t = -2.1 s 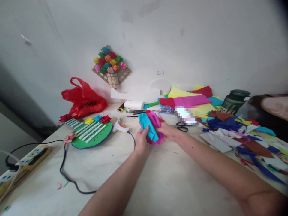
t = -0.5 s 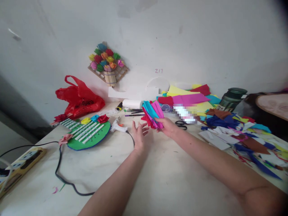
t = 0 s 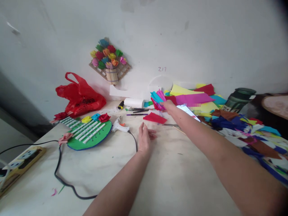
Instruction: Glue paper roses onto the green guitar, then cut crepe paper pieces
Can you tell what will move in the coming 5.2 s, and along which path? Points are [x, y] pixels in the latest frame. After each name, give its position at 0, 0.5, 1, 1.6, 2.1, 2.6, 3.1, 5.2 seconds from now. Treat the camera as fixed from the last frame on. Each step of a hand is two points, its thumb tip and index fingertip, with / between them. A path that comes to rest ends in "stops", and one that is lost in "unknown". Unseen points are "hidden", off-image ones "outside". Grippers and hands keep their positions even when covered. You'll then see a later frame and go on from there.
bunch of blue and pink crepe paper pieces: [158, 100] [149, 104] stops
smartphone: [189, 112] [189, 112] [189, 112] [189, 112] [190, 113] [186, 110] [185, 110] [195, 118]
left hand: [145, 124]/[144, 123] [146, 125]/[144, 123] [146, 124]/[144, 123] [148, 124]/[147, 124] [154, 123]/[153, 123] [155, 123]/[154, 123] [155, 123]/[154, 123] [157, 123]/[157, 123]
right hand: [159, 102]/[160, 102] [150, 102]/[153, 101] [155, 99]/[157, 101] [194, 108]/[197, 104] [188, 115]/[197, 107] [181, 116]/[191, 108] [182, 116]/[189, 108] unknown

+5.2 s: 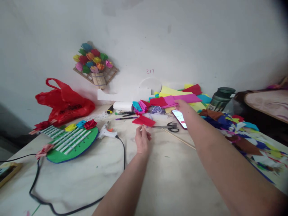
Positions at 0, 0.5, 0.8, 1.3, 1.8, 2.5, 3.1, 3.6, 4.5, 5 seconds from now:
long magenta crepe paper sheet: hidden hidden [187, 86] [165, 92] [149, 141] [147, 158] stops
left hand: [144, 127]/[145, 127] [144, 127]/[145, 127] [144, 127]/[144, 127] [138, 125]/[142, 125] [131, 140]/[136, 143] [87, 154]/[84, 153] [70, 158]/[70, 157] [67, 156]/[64, 152] unknown

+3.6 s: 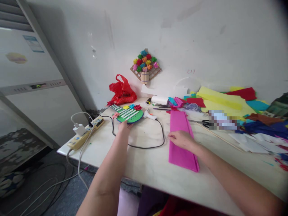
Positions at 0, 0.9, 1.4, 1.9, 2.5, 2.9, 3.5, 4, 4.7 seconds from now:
green paper guitar with roses: [128, 114] hidden hidden [127, 104] stops
white hot glue gun: [149, 116] [149, 116] [149, 116] [149, 116] [149, 115] [144, 118] [124, 120] stops
right hand: [170, 137]/[168, 139] [170, 138]/[168, 139] [171, 138]/[167, 139] [171, 139]/[167, 139] [171, 138]/[167, 138] [173, 138]/[169, 138] [188, 128]/[187, 121] [187, 131]/[192, 132] [188, 128]/[189, 131]

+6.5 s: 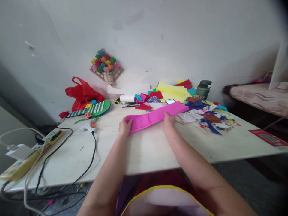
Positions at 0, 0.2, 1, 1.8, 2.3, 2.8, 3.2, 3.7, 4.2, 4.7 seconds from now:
long magenta crepe paper sheet: [154, 118] [156, 121] stops
small red crepe paper piece: [144, 107] [144, 107] [144, 107] [144, 107] [141, 107] [135, 112] [137, 120] [137, 121] [139, 121] [144, 112]
left hand: [132, 119]/[129, 121] [134, 120]/[130, 121] [129, 124]/[126, 118] [140, 124]/[140, 119] [140, 124]/[139, 119] [128, 115]/[123, 111] [130, 122]/[125, 110] [130, 117]/[131, 117] [132, 117]/[132, 118] [127, 117]/[125, 117]
right hand: [165, 112]/[169, 110] [174, 110]/[178, 105] [137, 130]/[137, 122] [150, 113]/[148, 112] [149, 109]/[147, 107] [146, 110]/[144, 111] [148, 114]/[147, 115] [146, 112]/[144, 114] [146, 110]/[144, 114] [151, 108]/[151, 110]

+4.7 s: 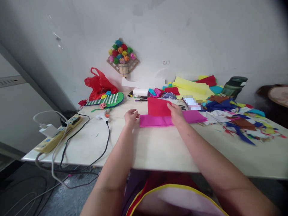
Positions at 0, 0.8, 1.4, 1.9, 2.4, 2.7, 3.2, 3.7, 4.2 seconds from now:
left hand: [140, 111]/[137, 110] [146, 118]/[140, 118] [145, 120]/[141, 113] [146, 118]/[138, 116] [146, 115]/[143, 114] [147, 116]/[139, 108] [147, 127]/[149, 115] [146, 124]/[148, 115] [142, 125]/[144, 109]

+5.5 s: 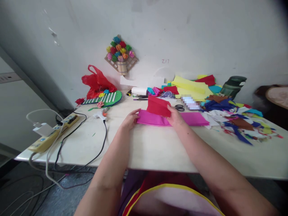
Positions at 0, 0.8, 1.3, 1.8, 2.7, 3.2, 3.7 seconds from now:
small red crepe paper piece: [158, 107] [150, 116] [148, 118] stops
left hand: [140, 117]/[142, 109] [138, 110]/[139, 110] [139, 113]/[139, 109] [142, 118]/[137, 108] [141, 119]/[140, 109] [140, 119]/[136, 112] [140, 119]/[143, 112]
right hand: [167, 106]/[166, 103] [156, 113]/[154, 110] [154, 115]/[153, 110] [156, 114]/[160, 106] [157, 117]/[154, 113] [158, 119]/[153, 116] [154, 120]/[153, 114]

